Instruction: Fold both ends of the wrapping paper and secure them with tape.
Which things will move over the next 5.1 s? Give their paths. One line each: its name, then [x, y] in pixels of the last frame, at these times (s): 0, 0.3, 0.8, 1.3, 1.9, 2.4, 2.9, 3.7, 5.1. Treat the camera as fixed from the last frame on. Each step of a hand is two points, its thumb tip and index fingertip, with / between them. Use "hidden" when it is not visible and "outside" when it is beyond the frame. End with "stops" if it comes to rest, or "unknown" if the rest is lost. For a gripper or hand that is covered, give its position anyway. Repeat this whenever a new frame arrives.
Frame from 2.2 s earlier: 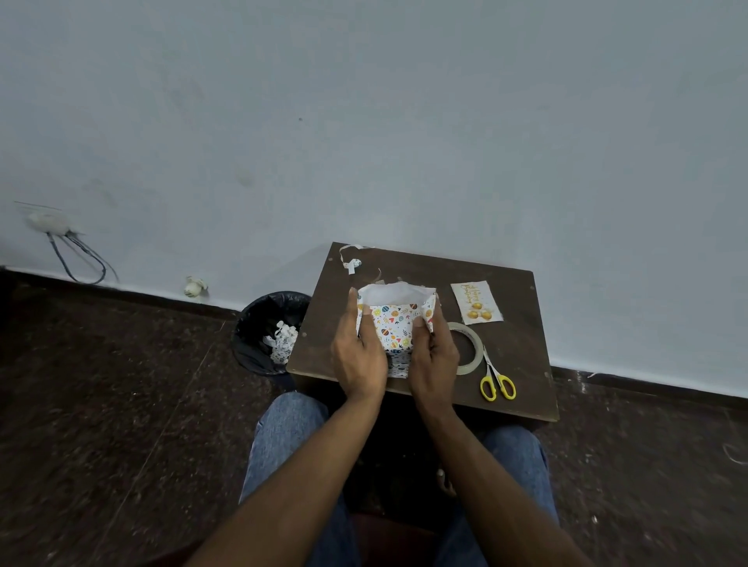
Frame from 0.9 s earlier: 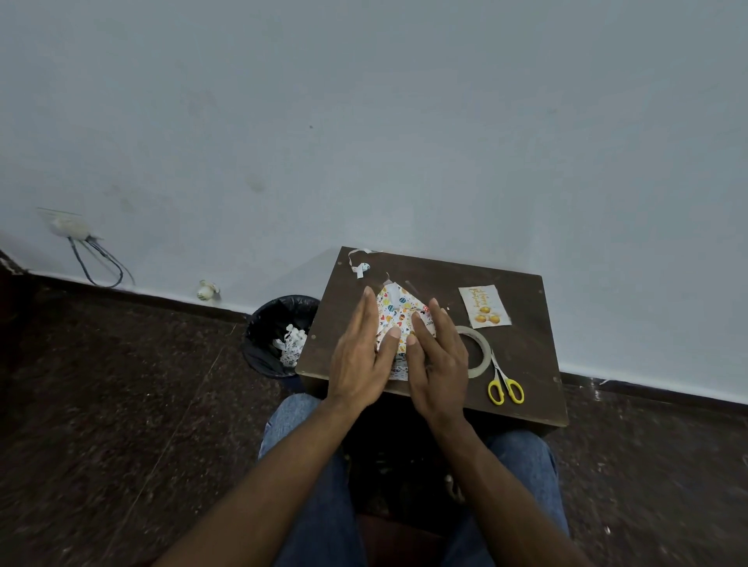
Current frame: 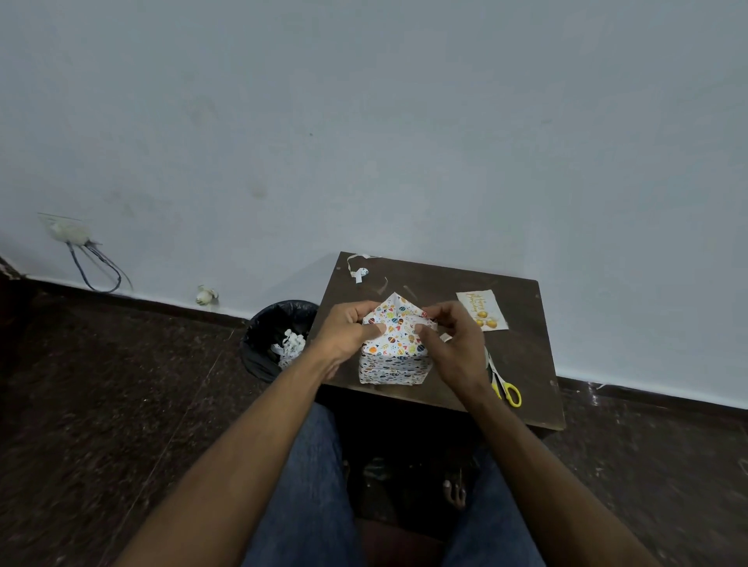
left hand: [382, 332]/[389, 311] [382, 331]/[391, 314] [379, 335]/[403, 313] [375, 330]/[399, 314] [377, 329]/[395, 318] [377, 333]/[393, 321] [379, 328]/[393, 315] [381, 341]/[387, 332] [387, 331]/[370, 307]
right hand: [419, 327]/[425, 315] [416, 326]/[405, 313] [415, 324]/[409, 309] [420, 326]/[408, 316] [419, 321]/[418, 321] [411, 339]/[404, 315] [405, 328]/[399, 322] [416, 343]/[408, 334] [406, 321]/[412, 313]

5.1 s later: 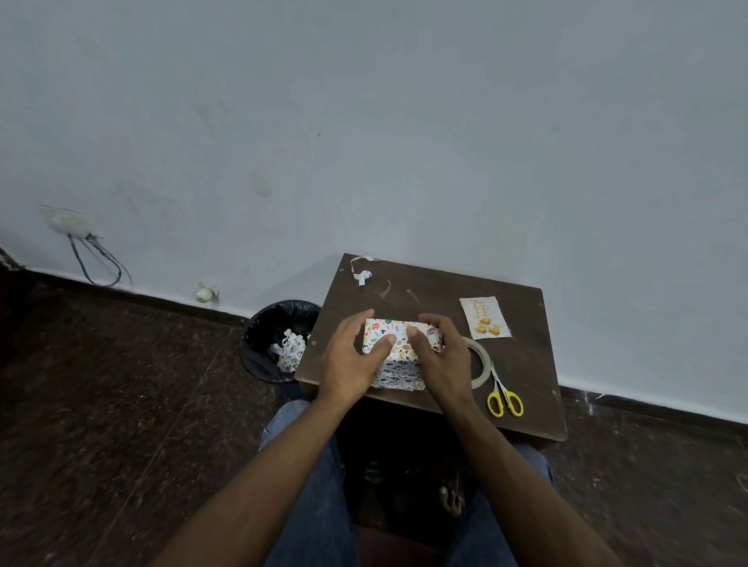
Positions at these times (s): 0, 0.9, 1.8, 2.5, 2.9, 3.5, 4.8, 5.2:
left hand: [391, 336]/[374, 311] [377, 315]/[385, 317] [404, 337]/[388, 298] [405, 348]/[404, 299] [406, 348]/[402, 311] [389, 350]/[379, 294] [384, 357]/[384, 297] [384, 356]/[387, 295]
right hand: [411, 327]/[416, 319] [420, 324]/[419, 321] [408, 338]/[411, 317] [415, 332]/[414, 321] [429, 324]/[421, 316] [423, 320]/[416, 318] [406, 347]/[384, 323] [413, 351]/[402, 325]

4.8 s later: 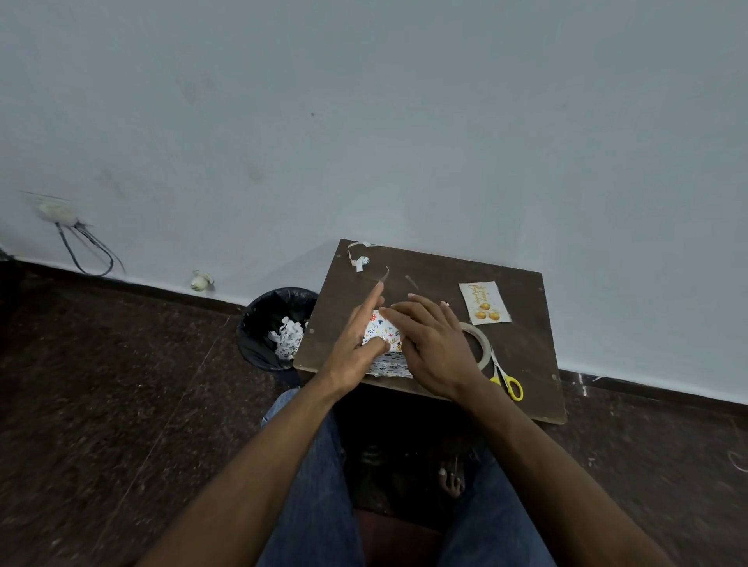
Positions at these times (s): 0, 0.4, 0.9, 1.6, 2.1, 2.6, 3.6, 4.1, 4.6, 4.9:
box wrapped in colorful patterned paper: [394, 343] [395, 342] [402, 327] [377, 336] [377, 334] [374, 330] stops
roll of clear tape: [466, 348] [466, 348] [466, 348] [466, 348] [466, 348] [463, 347] [435, 349] [441, 357] [442, 366] [437, 367]
left hand: [384, 344]/[384, 284] [385, 344]/[387, 281] [386, 319]/[358, 280] [378, 367]/[398, 346] [407, 382]/[393, 348] [390, 372]/[385, 335] [412, 342]/[414, 347] [408, 344]/[407, 358] [424, 348]/[418, 354] [430, 355]/[424, 347]
right hand: [407, 334]/[384, 309] [414, 338]/[403, 311] [416, 325]/[426, 293] [401, 356]/[404, 368] [400, 370]/[400, 393] [456, 370]/[458, 360] [425, 377]/[423, 369] [428, 384]/[427, 379] [433, 374]/[437, 355] [427, 372]/[421, 350]

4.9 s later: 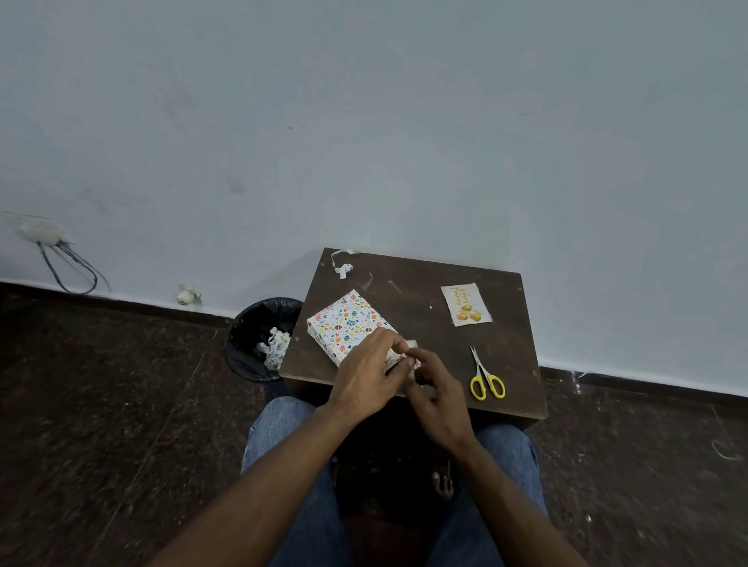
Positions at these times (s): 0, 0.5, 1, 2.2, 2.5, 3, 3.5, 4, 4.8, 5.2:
roll of clear tape: [414, 367] [413, 377] [422, 384] [414, 367] [412, 370] [407, 371] [408, 380] stops
yellow-handled scissors: [483, 376] [483, 376] [483, 376] [480, 372] [478, 376] [452, 368] [446, 389] [439, 384] [444, 386] [473, 377]
left hand: [410, 356]/[405, 349] [410, 352]/[410, 345] [418, 360]/[422, 360] [410, 358]/[416, 335] [409, 361]/[415, 336] [401, 362]/[411, 338] [403, 367]/[413, 344] [403, 366]/[412, 343] [399, 370]/[410, 340] [399, 371]/[410, 339]
right hand: [407, 373]/[402, 352] [405, 379]/[401, 350] [415, 372]/[417, 345] [474, 378]/[476, 376] [472, 386]/[494, 393] [456, 383]/[457, 390] [453, 406]/[467, 401] [440, 399]/[456, 395] [446, 400]/[466, 403] [473, 390]/[487, 392]

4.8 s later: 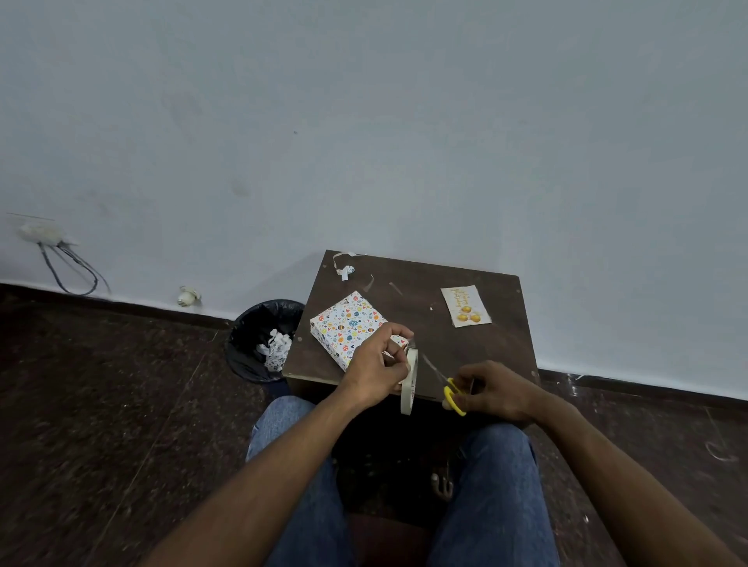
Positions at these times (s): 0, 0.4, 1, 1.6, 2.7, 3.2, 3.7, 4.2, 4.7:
roll of clear tape: [409, 381] [409, 382] [414, 375] [417, 366] [452, 359] stops
yellow-handled scissors: [445, 385] [472, 377] stops
small piece of clear tape: [411, 341] [412, 343] [409, 333] [392, 316] [400, 350] [398, 357] [395, 358] [413, 375] [408, 355]
left hand: [401, 369]/[412, 339] [401, 370]/[412, 339] [407, 364]/[411, 329] [407, 359]/[391, 313] [382, 372]/[393, 351] [380, 375]/[395, 353] [386, 370]/[396, 355] [379, 394]/[377, 343] [380, 387]/[374, 352]
right hand: [447, 398]/[466, 401] [472, 390]/[487, 392] [403, 394]/[414, 392] [407, 391]/[424, 397] [410, 342]/[403, 354] [404, 363]/[402, 372] [396, 359]/[397, 372] [415, 376]/[412, 383] [404, 364]/[401, 363]

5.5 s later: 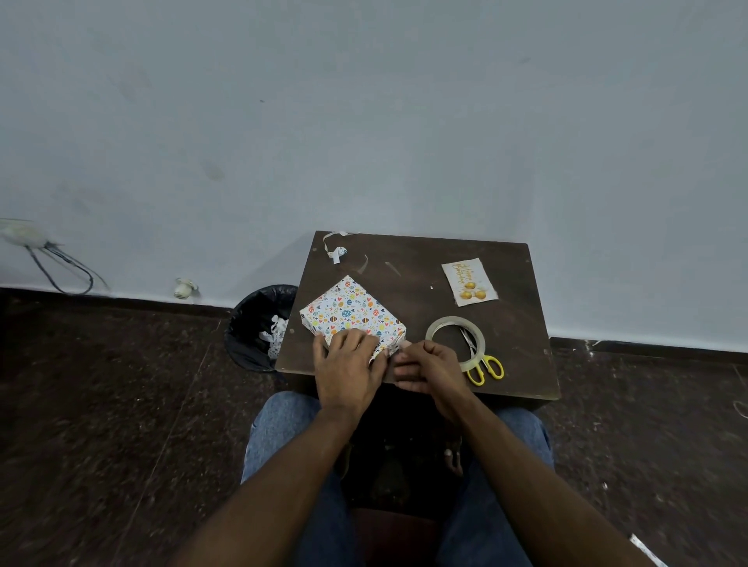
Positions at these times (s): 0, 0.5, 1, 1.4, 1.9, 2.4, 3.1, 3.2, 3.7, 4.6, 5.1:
roll of clear tape: [455, 344] [455, 344] [455, 344] [455, 344] [455, 344] [455, 344] [455, 344] [455, 344] [455, 344] [454, 336] [422, 326]
left hand: [381, 351]/[374, 345] [380, 352]/[373, 347] [380, 355]/[373, 346] [381, 356]/[374, 347] [381, 355]/[374, 346] [381, 356]/[374, 346] [380, 356]/[373, 347] [380, 356]/[373, 346] [381, 355]/[373, 346] [371, 356]/[372, 330] [397, 336]/[400, 330]
right hand: [400, 342]/[399, 356] [396, 339]/[396, 352] [389, 329]/[394, 346] [397, 345]/[397, 349] [395, 334]/[396, 346] [388, 332]/[392, 348] [392, 343]/[392, 353] [391, 342]/[392, 354] [394, 345]/[396, 355] [445, 360]/[445, 358] [406, 353]/[412, 346]

